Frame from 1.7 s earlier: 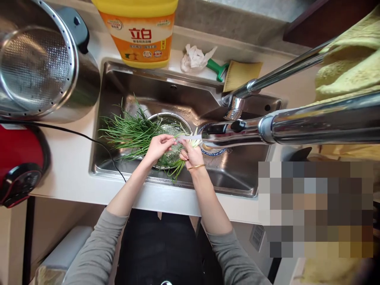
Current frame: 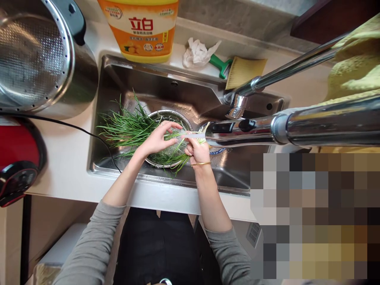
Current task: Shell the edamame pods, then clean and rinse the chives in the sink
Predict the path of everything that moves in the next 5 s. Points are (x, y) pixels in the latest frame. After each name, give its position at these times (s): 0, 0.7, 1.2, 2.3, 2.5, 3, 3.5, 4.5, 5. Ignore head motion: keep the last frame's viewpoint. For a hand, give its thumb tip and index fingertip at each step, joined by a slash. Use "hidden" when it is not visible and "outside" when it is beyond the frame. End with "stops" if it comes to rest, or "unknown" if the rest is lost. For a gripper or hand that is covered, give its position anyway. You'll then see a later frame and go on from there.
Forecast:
bunch of green chives: (186, 154) (186, 154) (182, 155) (181, 154) (181, 154) (179, 152) (191, 147) (226, 163) (225, 160)
left hand: (179, 140)/(181, 131) (175, 129)/(178, 130) (179, 137)/(173, 149) (178, 138)/(175, 147) (178, 136)/(176, 145) (182, 135)/(176, 148) (177, 143)/(175, 149) (179, 141)/(172, 143) (175, 125)/(168, 120)
right hand: (185, 131)/(188, 134) (184, 131)/(186, 133) (181, 130)/(183, 136) (186, 127)/(180, 130) (185, 129)/(180, 129) (180, 128)/(176, 133) (223, 126)/(219, 136) (272, 146)/(265, 157) (273, 145)/(264, 152)

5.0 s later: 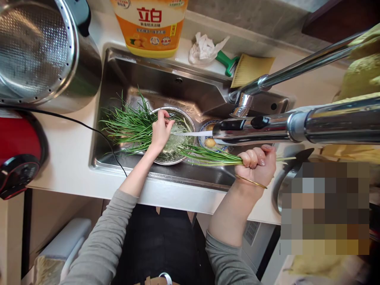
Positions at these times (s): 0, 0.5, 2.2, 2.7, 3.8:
bunch of green chives: (229, 159) (200, 142) (205, 145) (225, 158) (222, 150)
left hand: (178, 122)/(171, 117) (180, 130)/(184, 122) (185, 126)/(183, 129) (208, 123)/(212, 121) (170, 135)/(177, 129)
right hand: (278, 145)/(269, 151) (249, 119)/(239, 130) (250, 120)/(241, 141) (281, 144)/(271, 159) (278, 142)/(266, 155)

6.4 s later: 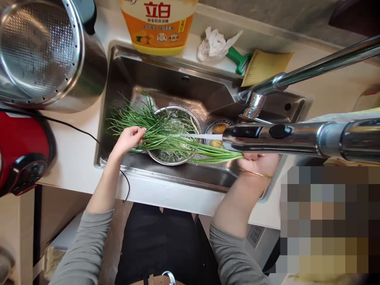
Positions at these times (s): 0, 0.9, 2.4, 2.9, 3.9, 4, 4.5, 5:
bunch of green chives: hidden (189, 153) (194, 154) (192, 155) (189, 154) (188, 155) (191, 153) (199, 156)
left hand: (148, 129)/(141, 139) (181, 138)/(182, 142) (178, 130)/(176, 133) (179, 125)/(178, 128) (188, 141)/(183, 155) (188, 142)/(183, 155) (185, 142)/(182, 153) (179, 145)/(177, 155)

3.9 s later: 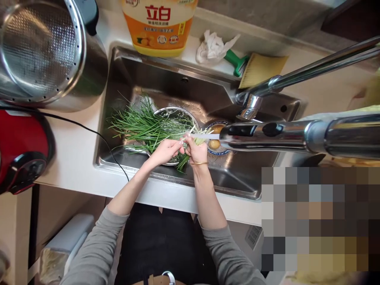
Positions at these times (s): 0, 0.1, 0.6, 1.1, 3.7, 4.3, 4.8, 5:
bunch of green chives: (188, 154) (187, 155) (189, 153) (198, 156) (197, 163) (196, 159) (192, 157) (192, 158)
left hand: (186, 141)/(182, 155) (187, 142)/(182, 155) (184, 142)/(181, 153) (177, 145)/(176, 155) (191, 145)/(183, 153) (193, 144)/(186, 147) (187, 141)/(178, 145) (181, 139)/(176, 141)
right hand: (185, 133)/(184, 137) (186, 132)/(187, 134) (181, 134)/(183, 143) (192, 131)/(195, 135) (189, 137)/(189, 141) (196, 127)/(190, 132) (196, 122)/(191, 129) (193, 128)/(188, 130)

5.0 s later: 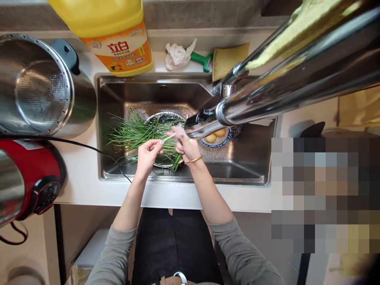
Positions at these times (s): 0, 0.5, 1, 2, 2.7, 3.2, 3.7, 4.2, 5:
bunch of green chives: (180, 155) (173, 152) (187, 146) (267, 161) (188, 156) (178, 152) (189, 146) (273, 154) (182, 152)
left hand: (165, 140)/(163, 143) (168, 145)/(168, 146) (159, 156)/(159, 158) (173, 145)/(176, 141) (174, 136)/(174, 140) (174, 148)/(175, 146) (176, 145)/(175, 145) (167, 145)/(168, 146) (171, 139)/(170, 142)
right hand: (172, 128)/(172, 131) (171, 127)/(170, 132) (203, 113)/(205, 128) (351, 150)/(323, 151) (179, 137)/(184, 137) (174, 126)/(177, 136) (204, 115)/(201, 122) (345, 127)/(334, 140) (171, 134)/(178, 138)

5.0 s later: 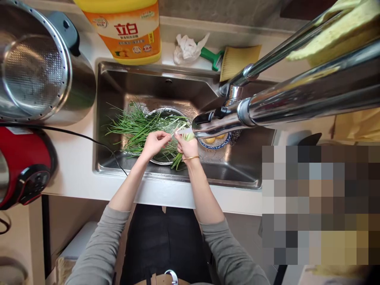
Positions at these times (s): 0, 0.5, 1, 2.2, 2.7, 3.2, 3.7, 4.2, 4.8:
bunch of green chives: (182, 150) (178, 149) (180, 146) (226, 143) (286, 163) (179, 147) (217, 145) (245, 157) (179, 148)
left hand: (173, 136)/(170, 139) (176, 143)/(173, 148) (175, 133)/(175, 139) (183, 134)/(181, 138) (167, 139)/(168, 141) (179, 138)/(178, 143) (158, 139)/(157, 144) (170, 146)/(171, 149) (178, 142)/(178, 144)
right hand: (173, 131)/(179, 135) (171, 125)/(173, 133) (176, 125)/(177, 131) (258, 121)/(250, 124) (328, 138)/(321, 144) (177, 126)/(178, 127) (243, 120)/(239, 133) (255, 132)/(257, 138) (175, 128)/(176, 129)

